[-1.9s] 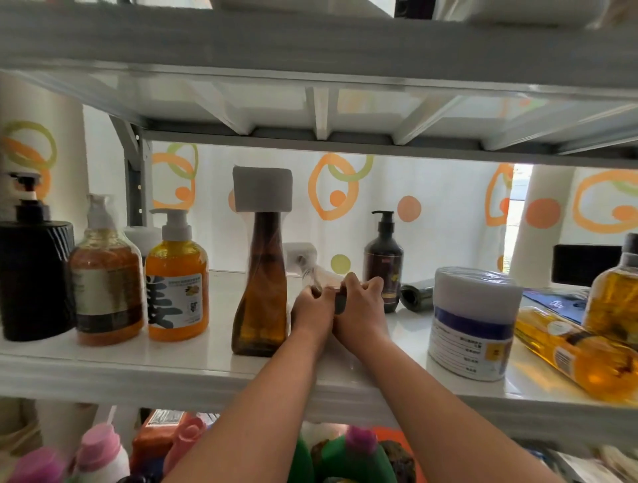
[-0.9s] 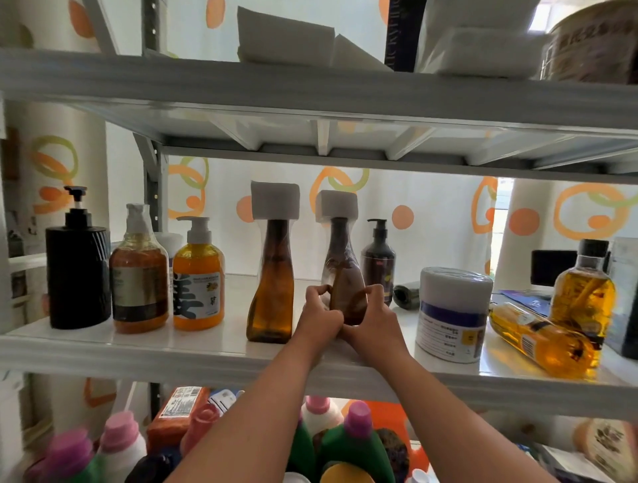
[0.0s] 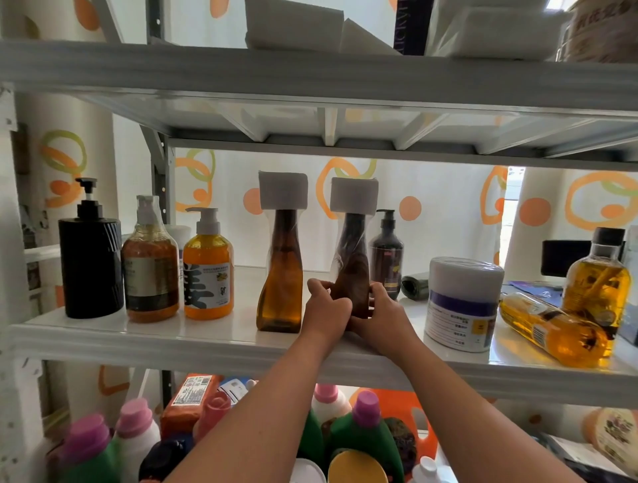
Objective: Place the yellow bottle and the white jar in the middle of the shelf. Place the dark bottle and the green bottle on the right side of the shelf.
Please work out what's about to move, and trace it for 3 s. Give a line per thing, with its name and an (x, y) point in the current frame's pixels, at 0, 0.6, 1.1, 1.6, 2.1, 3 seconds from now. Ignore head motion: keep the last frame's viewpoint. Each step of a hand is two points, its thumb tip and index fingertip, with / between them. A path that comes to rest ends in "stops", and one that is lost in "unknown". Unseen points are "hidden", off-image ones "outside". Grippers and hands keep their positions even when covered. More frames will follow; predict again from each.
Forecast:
dark brown spray bottle with foam cap: (353, 256) (352, 257) (348, 258) (344, 258) (343, 257) (338, 224)
white jar with blue band: (463, 304) (463, 304) (463, 304) (463, 304) (463, 304) (431, 293)
left hand: (344, 299)/(331, 282) (342, 300)/(328, 283) (339, 300)/(324, 280) (341, 295)/(326, 276) (352, 295)/(329, 261) (421, 306)/(433, 312)
right hand: (339, 315)/(358, 293) (338, 316)/(359, 293) (336, 317)/(359, 295) (340, 318)/(357, 294) (353, 319)/(359, 286) (425, 321)/(464, 279)

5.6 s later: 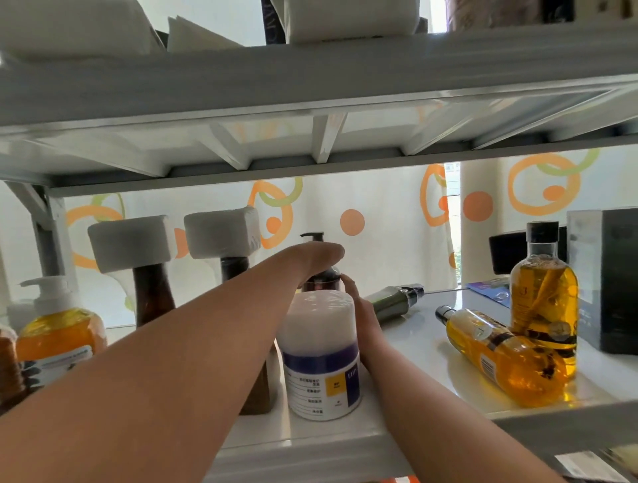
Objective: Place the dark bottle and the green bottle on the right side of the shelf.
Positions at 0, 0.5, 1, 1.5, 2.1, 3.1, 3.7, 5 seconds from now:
dark brown pump bottle: (322, 280) (342, 281) (382, 312) (389, 326) (390, 331) (388, 320) stops
yellow bottle with black cap: (543, 299) (543, 299) (543, 299) (543, 299) (543, 299) (543, 295) (611, 294) (609, 303)
yellow bottle with silver cap: (503, 356) (503, 356) (503, 356) (503, 356) (503, 356) (507, 348) (532, 342) (541, 345)
left hand: (335, 257)/(330, 268) (354, 245)/(338, 260) (394, 261)/(387, 269) (411, 283)/(411, 281) (413, 288)/(415, 284) (545, 372)/(497, 314) (578, 365)/(531, 307) (480, 386)/(469, 391)
right hand: (332, 286)/(333, 276) (333, 322)/(359, 277) (378, 339)/(406, 284) (384, 366)/(414, 298) (376, 375)/(420, 299) (524, 346)/(552, 310) (587, 354)/(619, 314) unknown

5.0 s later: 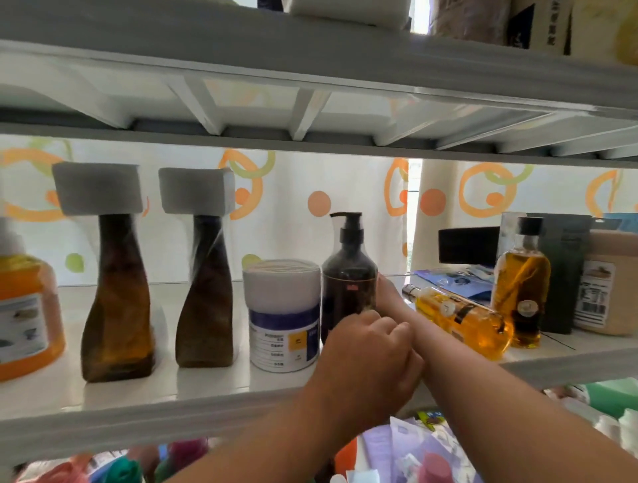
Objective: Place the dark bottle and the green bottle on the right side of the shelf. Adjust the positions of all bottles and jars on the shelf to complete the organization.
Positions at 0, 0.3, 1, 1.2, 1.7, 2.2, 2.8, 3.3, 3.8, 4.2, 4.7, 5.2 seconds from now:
green pump bottle: hidden hidden (381, 308) (386, 317) (397, 299) (423, 293) (416, 288) (418, 285) (413, 292) (395, 317) hidden hidden
orange pump bottle with white label: (25, 309) (25, 309) (25, 309) (25, 309) (25, 309) (25, 309) (25, 309) (25, 309) (25, 309) (25, 309) (25, 309) (20, 294)
left hand: (420, 341)/(410, 348) (401, 347)/(395, 356) (417, 346)/(408, 355) (424, 351)/(414, 361) (409, 334)/(408, 341) (426, 377)/(420, 366) (418, 369)/(401, 326) (420, 385)/(416, 351) (328, 416)/(344, 396) (117, 421)/(138, 398) outside outside

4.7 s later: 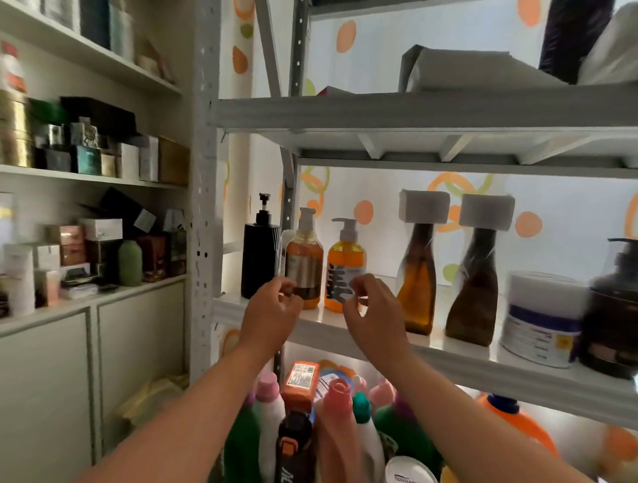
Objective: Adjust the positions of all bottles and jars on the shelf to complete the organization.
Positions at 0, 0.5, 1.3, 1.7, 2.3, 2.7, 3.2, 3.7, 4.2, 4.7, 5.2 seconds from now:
white jar with blue band: hidden hidden (301, 252) (302, 249) (297, 251) (299, 255) (302, 261) (314, 272) (308, 279) stops
black ribbed pump bottle: (260, 254) (260, 254) (260, 254) (260, 254) (260, 254) (260, 254) (260, 254) (260, 254) (260, 254) (259, 249) (282, 235)
amber pump bottle with gold label: (304, 264) (306, 258) (335, 253) (342, 249) stops
orange pump bottle with white label: (346, 271) (346, 265) (377, 260) stops
left hand: (300, 291)/(296, 278) (316, 285)/(289, 264) (341, 276)/(317, 257) (323, 261)/(309, 256) (314, 265)/(276, 249) (321, 271)/(279, 264) (324, 278)/(285, 270) (338, 292)/(301, 277) (329, 297)/(295, 273) (273, 272)/(243, 256) (280, 261)/(267, 253)
right hand: (345, 293)/(348, 279) (329, 282)/(370, 248) (361, 272)/(400, 249) (365, 273)/(402, 250) (362, 272)/(402, 251) (365, 271)/(402, 250) (347, 270)/(354, 257) (343, 269)/(353, 247) (336, 272)/(353, 255) (344, 264)/(348, 262) (338, 268)/(339, 268)

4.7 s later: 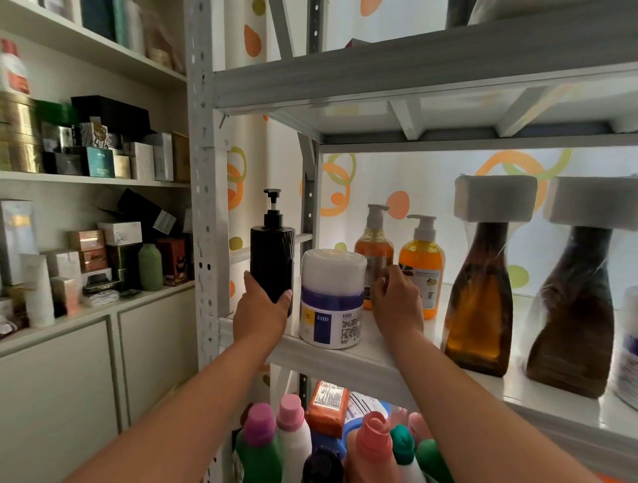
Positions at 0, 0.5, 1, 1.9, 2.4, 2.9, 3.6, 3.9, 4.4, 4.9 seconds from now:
white jar with blue band: (332, 299) (332, 299) (332, 299) (279, 284) stops
black ribbed pump bottle: (272, 257) (301, 238) (307, 236) (308, 246) stops
amber pump bottle with gold label: (374, 257) (374, 257) (374, 257) (374, 257) (374, 257) (372, 262) (360, 268) (352, 273) stops
orange pump bottle with white label: (422, 271) (422, 271) (422, 271) (422, 271) (422, 271) (420, 266) (415, 270) (400, 275) (408, 290) (409, 291)
left hand: (289, 287)/(253, 267) (299, 270)/(284, 260) (292, 252)/(291, 256) (295, 307)/(268, 268) (368, 283)/(359, 269) (396, 293)/(348, 267) (381, 315)/(346, 294) (382, 326)/(350, 303) (371, 334)/(350, 310) (369, 331)/(337, 307)
right hand: (378, 275)/(382, 271) (370, 279)/(371, 278) (369, 273)/(365, 291) (301, 319)/(304, 295) (384, 295)/(404, 271) (400, 290)/(450, 275) (397, 285)/(435, 281) (382, 298)/(423, 283) (385, 319)/(434, 293) (383, 330)/(448, 285)

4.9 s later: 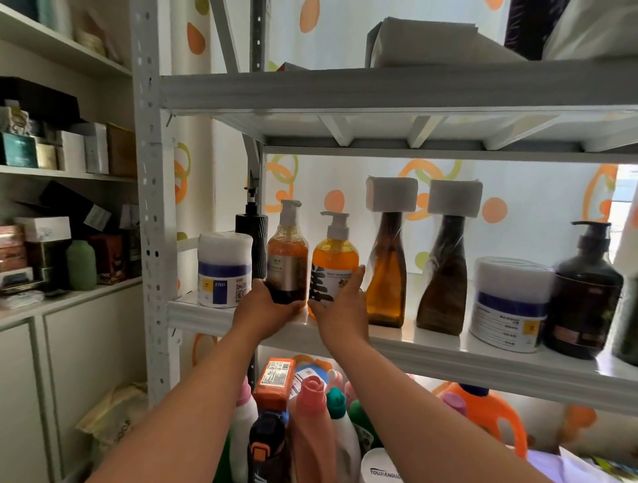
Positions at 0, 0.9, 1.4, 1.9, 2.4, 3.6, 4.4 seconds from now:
dark brown spray bottle with foam cap: (447, 261) (447, 261) (447, 261) (447, 261) (447, 261) (450, 261) (497, 270)
white jar with blue band: (509, 304) (509, 304) (509, 304) (509, 304) (509, 304) (497, 293) (571, 324)
white jar with blue band: (224, 269) (224, 266) (225, 267) (211, 266) (224, 271) stops
left hand: (304, 303)/(278, 286) (251, 280)/(211, 265) (248, 288)/(195, 268) (237, 290)/(180, 270) (402, 289)/(386, 275) (464, 305)/(422, 279) (509, 313)/(465, 290)
right hand: (314, 298)/(362, 261) (302, 288)/(313, 260) (266, 302)/(266, 275) (291, 308)/(288, 301) (500, 305)/(553, 279) (486, 307)/(545, 265) (549, 341)/outside

